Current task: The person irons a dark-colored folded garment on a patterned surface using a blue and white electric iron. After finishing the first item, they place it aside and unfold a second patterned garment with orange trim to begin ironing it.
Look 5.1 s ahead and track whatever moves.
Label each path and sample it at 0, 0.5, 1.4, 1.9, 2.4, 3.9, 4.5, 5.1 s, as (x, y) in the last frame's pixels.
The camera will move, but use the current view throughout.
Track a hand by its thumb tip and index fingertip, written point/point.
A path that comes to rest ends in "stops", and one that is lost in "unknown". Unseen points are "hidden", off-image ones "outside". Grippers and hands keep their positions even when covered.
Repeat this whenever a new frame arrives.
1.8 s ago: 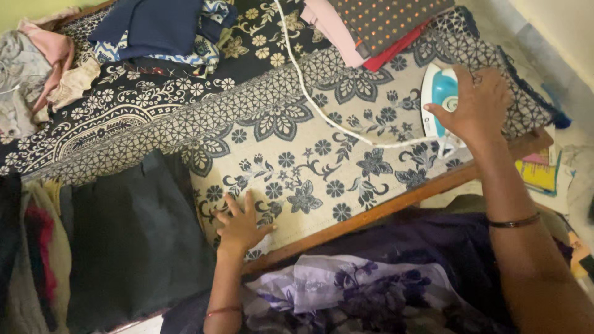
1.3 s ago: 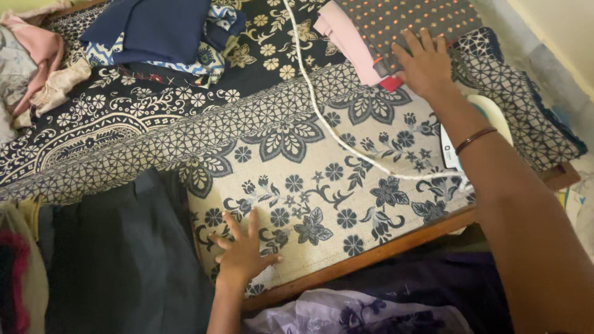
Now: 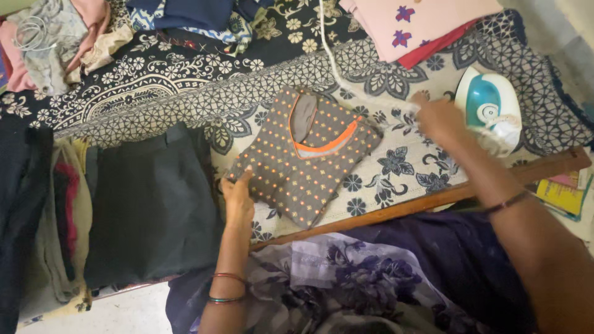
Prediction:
grey dotted garment with orange trim: (304, 158) (301, 162) (364, 147) (358, 143) (353, 134) (333, 160) (300, 166) (300, 166)
left hand: (252, 170)/(234, 164) (259, 178)/(234, 161) (347, 164)/(333, 135) (343, 110)/(342, 91) (301, 98)/(299, 91) (212, 119)/(216, 106) (143, 163)/(126, 158) (311, 190)/(291, 160)
right hand: (417, 119)/(412, 106) (348, 139)/(356, 124) (407, 173)/(417, 161) (411, 177)/(412, 164) (397, 184)/(395, 168) (297, 223)/(292, 209) (266, 227)/(255, 214) (367, 156)/(370, 127)

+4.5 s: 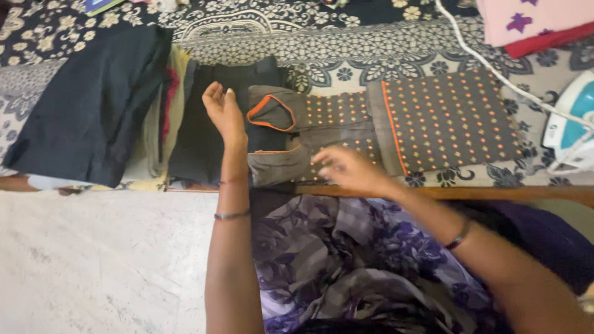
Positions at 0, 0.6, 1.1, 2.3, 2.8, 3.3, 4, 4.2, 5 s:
blue and white electric iron: (575, 119) (575, 119) (585, 109) (456, 123) (404, 135) (421, 108) (401, 131) (395, 129) (388, 111)
left hand: (233, 91)/(221, 83) (370, 157)/(359, 125) (381, 166)/(384, 136) (375, 169)/(375, 139) (383, 179)/(381, 163) (430, 204)/(434, 200) (379, 183)/(380, 163) (379, 194)/(379, 169) (379, 193)/(380, 169)
right hand: (324, 172)/(317, 159) (434, 141)/(446, 114) (536, 112)/(575, 90) (467, 131)/(479, 111) (408, 134)/(414, 114) (423, 129)/(429, 89) (398, 170)/(405, 117) (395, 154)/(397, 117) (388, 129)/(387, 102)

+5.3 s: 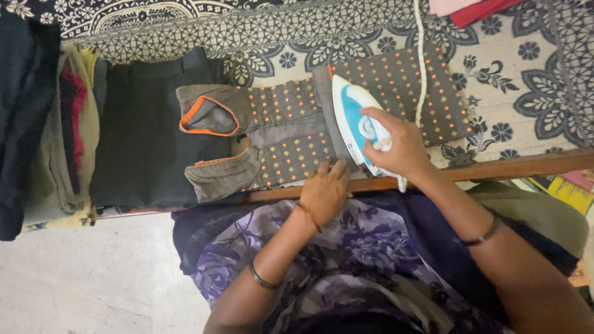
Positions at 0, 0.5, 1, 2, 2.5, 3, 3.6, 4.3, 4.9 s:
blue and white electric iron: (363, 122) (387, 113) (396, 108) (396, 108) (415, 112) (437, 110) (462, 108) (442, 91) (379, 109)
right hand: (368, 140)/(363, 110) (389, 130)/(389, 97) (436, 117)/(434, 98) (449, 110)/(457, 86) (422, 138)/(430, 96) (444, 138)/(455, 93) (469, 136)/(485, 88) (453, 115)/(464, 72) (387, 135)/(390, 94)

